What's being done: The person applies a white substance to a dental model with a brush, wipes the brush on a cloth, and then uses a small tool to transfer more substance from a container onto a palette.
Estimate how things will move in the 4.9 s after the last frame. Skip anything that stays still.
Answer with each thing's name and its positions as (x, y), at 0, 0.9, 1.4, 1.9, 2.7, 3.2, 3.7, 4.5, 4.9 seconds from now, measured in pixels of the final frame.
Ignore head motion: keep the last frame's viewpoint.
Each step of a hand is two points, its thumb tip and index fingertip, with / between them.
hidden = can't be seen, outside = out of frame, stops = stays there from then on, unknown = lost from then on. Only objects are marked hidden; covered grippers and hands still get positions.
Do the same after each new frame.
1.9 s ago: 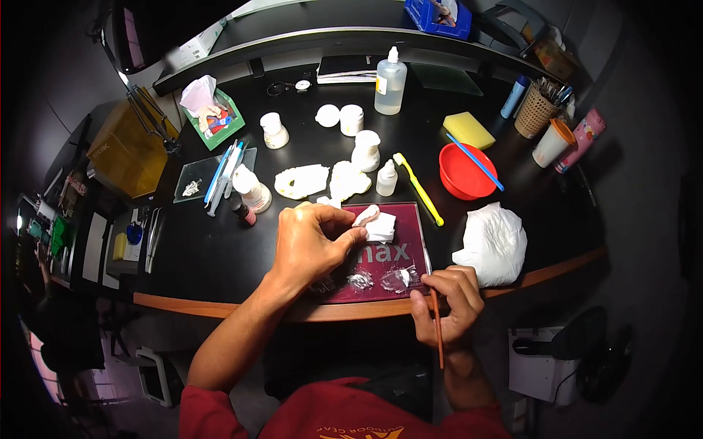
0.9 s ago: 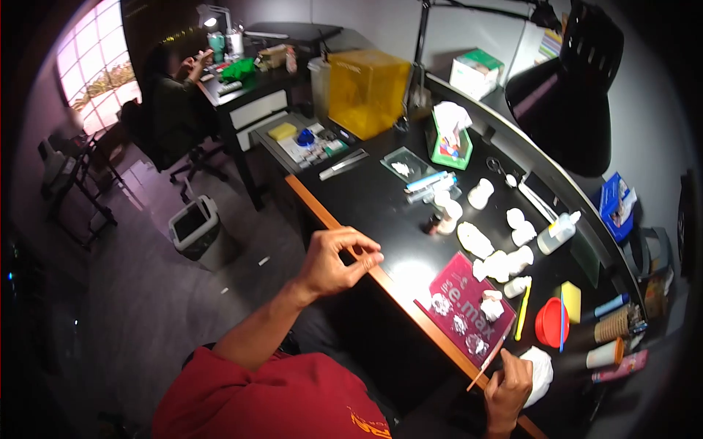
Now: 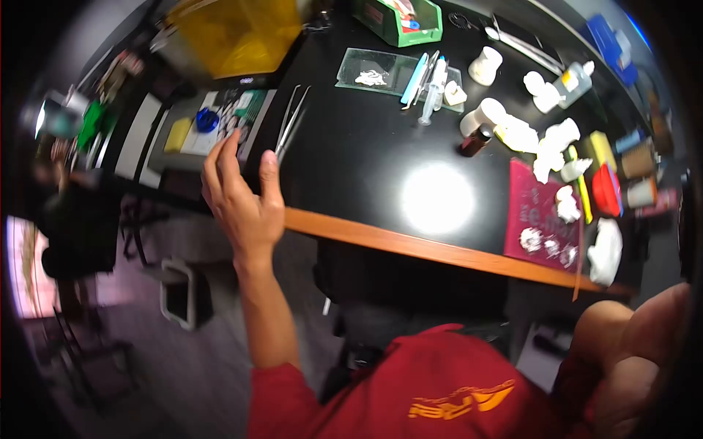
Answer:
white powder jar: hidden hidden hidden hidden hidden hidden (125, 59) (372, 163) (365, 155)
left hand: (270, 156)/(236, 136) (291, 172)/(243, 131) (176, 113)/(195, 95) (93, 76)/(93, 69) (109, 90)/(105, 91) unknown

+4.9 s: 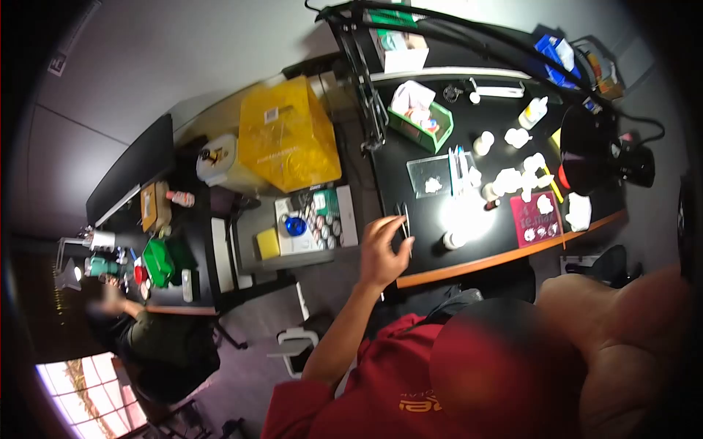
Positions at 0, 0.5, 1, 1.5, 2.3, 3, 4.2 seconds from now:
white flip-top powder jar: hidden hidden hidden hidden (497, 277) (504, 231) (505, 233)
left hand: (410, 239)/(404, 218) (160, 304)/(157, 305) (169, 277)/(160, 277) (217, 239)/(203, 232) (513, 284)/(499, 257) (514, 229)/(505, 228) (459, 146)/(451, 143)
right hand: (605, 360)/(602, 381) (297, 298)/(265, 306) (220, 332)/(198, 332) (458, 383)/(431, 392) (608, 308)/(610, 313) (634, 245)/(640, 243) (606, 259)/(607, 251)

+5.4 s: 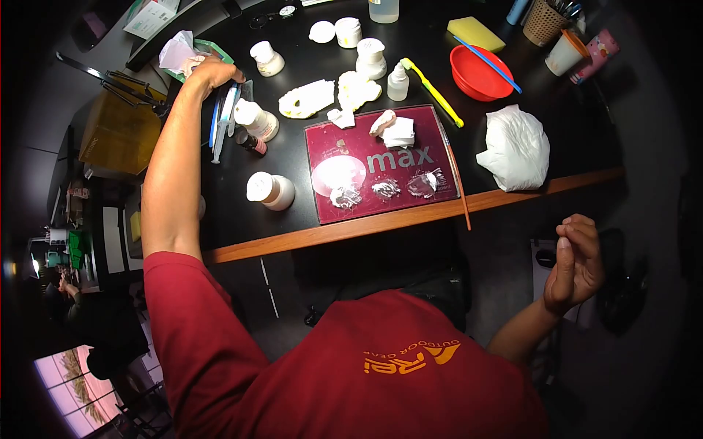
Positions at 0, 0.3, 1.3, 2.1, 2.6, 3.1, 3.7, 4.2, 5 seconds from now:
white flip-top powder jar: (270, 191) (270, 191) (270, 191) (270, 191) (270, 191) (261, 207) (275, 207) stops
small metal spatula blade: hidden (232, 90) (363, 227) (468, 204) (463, 204) (453, 205) (460, 203) (463, 189) (456, 189)
left hand: (241, 77)/(227, 73) (235, 57)/(228, 62) (352, 215)/(345, 203) (267, 205)/(216, 181) (290, 206)/(263, 172) (266, 208)/(245, 182) (279, 214)/(270, 166) (276, 219)/(268, 174) (282, 221)/(271, 178)
right hand: (563, 244)/(566, 227) (556, 242)/(558, 226) (379, 254)/(373, 227) (477, 208)/(471, 191) (473, 212)/(469, 197) (460, 214)/(457, 198) (466, 210)/(466, 200) (476, 197)/(477, 191) (466, 197)/(466, 192)

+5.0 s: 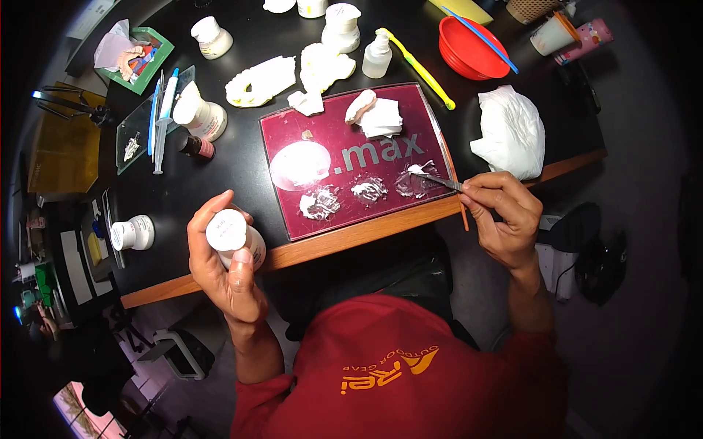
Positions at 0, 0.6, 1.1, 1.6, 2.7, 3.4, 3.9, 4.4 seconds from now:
white flip-top powder jar: (235, 238) (231, 208) (237, 206) (237, 206) (237, 206) (233, 202) (252, 205) (333, 193)
small metal spatula blade: (453, 185) (454, 197) (447, 203) (447, 201) (439, 203) (449, 203) (455, 199) (448, 220)
left hand: (244, 252)/(223, 192) (242, 208)/(209, 180) (344, 272)/(332, 220) (403, 215)/(397, 171) (395, 235)/(404, 175) (253, 201)/(195, 156) (258, 197)/(221, 111) (283, 138)/(331, 101)
right hand: (464, 195)/(466, 190) (474, 207)/(466, 193) (461, 225)/(457, 200) (458, 226)/(457, 199) (453, 227)/(447, 202) (462, 228)/(455, 203) (468, 227)/(461, 202) (473, 252)/(464, 216)

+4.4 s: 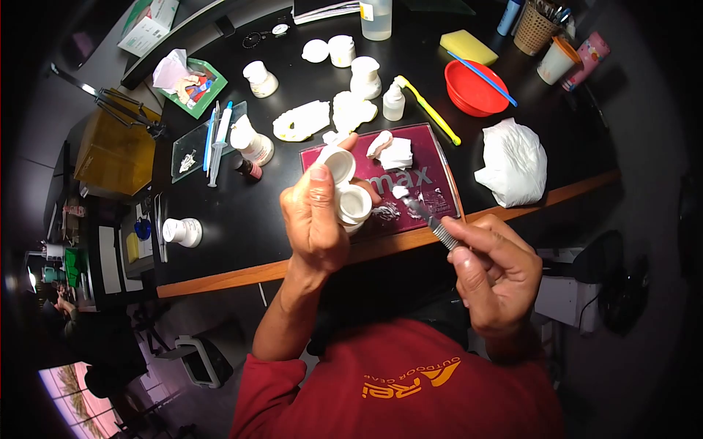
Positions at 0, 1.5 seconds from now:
small metal spatula blade: (435, 226) (390, 231)
left hand: (315, 162)/(352, 139) (302, 168)/(347, 139)
right hand: (458, 253)/(447, 222) (419, 258)/(396, 242)

